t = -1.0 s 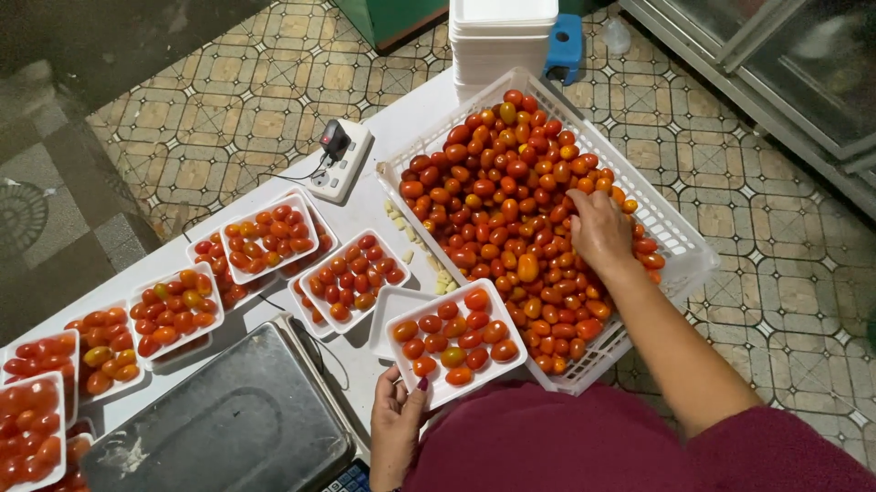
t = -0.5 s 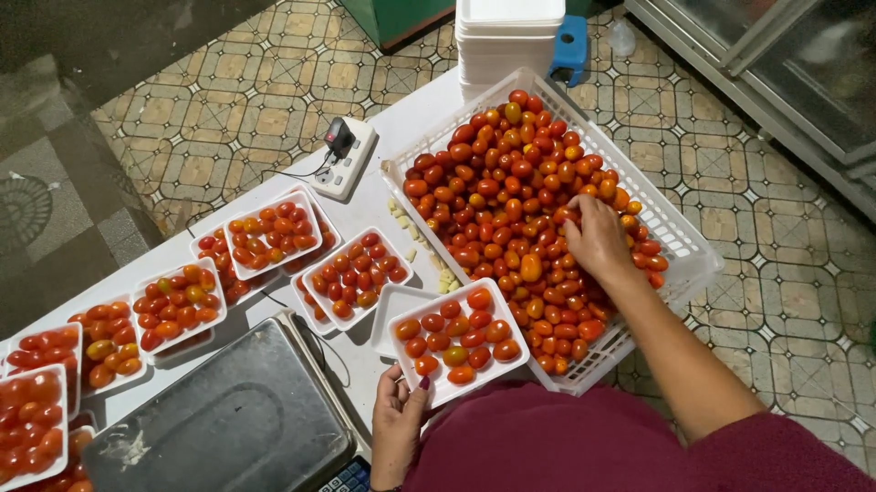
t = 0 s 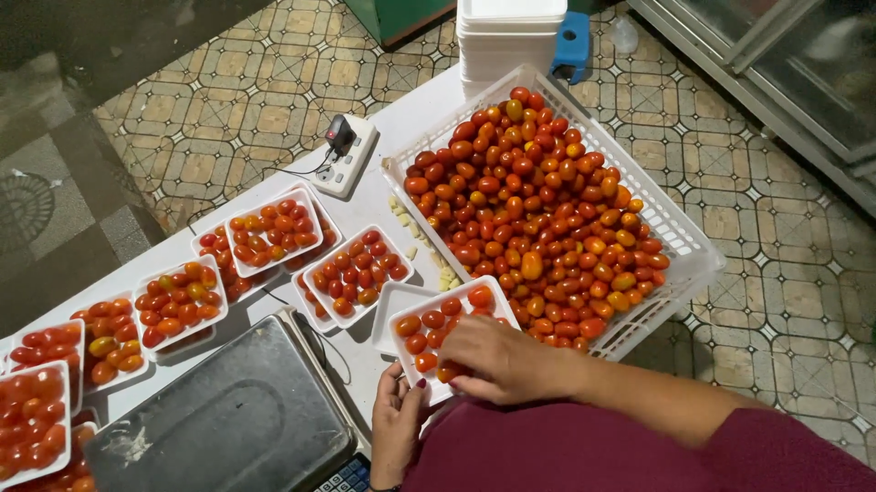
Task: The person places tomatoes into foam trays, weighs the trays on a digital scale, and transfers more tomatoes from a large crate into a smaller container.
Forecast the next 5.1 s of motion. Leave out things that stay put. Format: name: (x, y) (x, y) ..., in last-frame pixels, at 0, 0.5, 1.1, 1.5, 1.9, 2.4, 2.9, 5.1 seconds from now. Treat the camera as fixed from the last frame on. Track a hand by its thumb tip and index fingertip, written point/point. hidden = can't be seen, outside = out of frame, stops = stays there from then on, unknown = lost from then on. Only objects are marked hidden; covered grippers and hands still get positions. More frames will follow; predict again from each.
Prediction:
white foam tray of cherry tomatoes: (456, 339) (459, 337) (457, 335) (445, 334) (331, 373) (218, 428) (217, 438) (206, 438)
red cherry tomato: (448, 369) (433, 380) (427, 380) hidden hidden hidden hidden hidden
left hand: (421, 382)/(414, 361) (421, 386)/(412, 357) (417, 385)/(410, 357) (406, 386)/(397, 359) (285, 437)/(280, 418) outside/(172, 478) outside/(164, 485) unknown
right hand: (451, 381)/(445, 372) (432, 387)/(432, 378) (432, 385)/(433, 374) (444, 372)/(434, 346) (482, 318)/(471, 299) (472, 333)/(464, 314) (479, 330)/(468, 312) (491, 294)/(483, 288)

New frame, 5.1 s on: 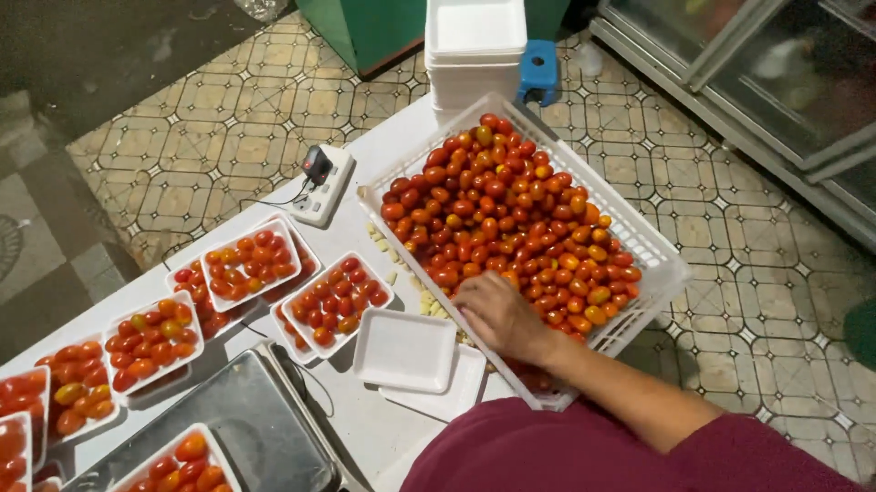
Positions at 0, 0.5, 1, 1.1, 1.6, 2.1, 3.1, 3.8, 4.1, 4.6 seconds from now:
small orange-red cherry tomato: hidden hidden (507, 243) (509, 240) (415, 399) (396, 436) hidden (127, 460) (144, 452) hidden
right hand: (464, 308)/(456, 302) (524, 243)/(519, 235) (513, 250)/(507, 237) (513, 252)/(510, 238) (423, 408)/(406, 391) (418, 430)/(405, 417) (448, 330)/(437, 323) stops

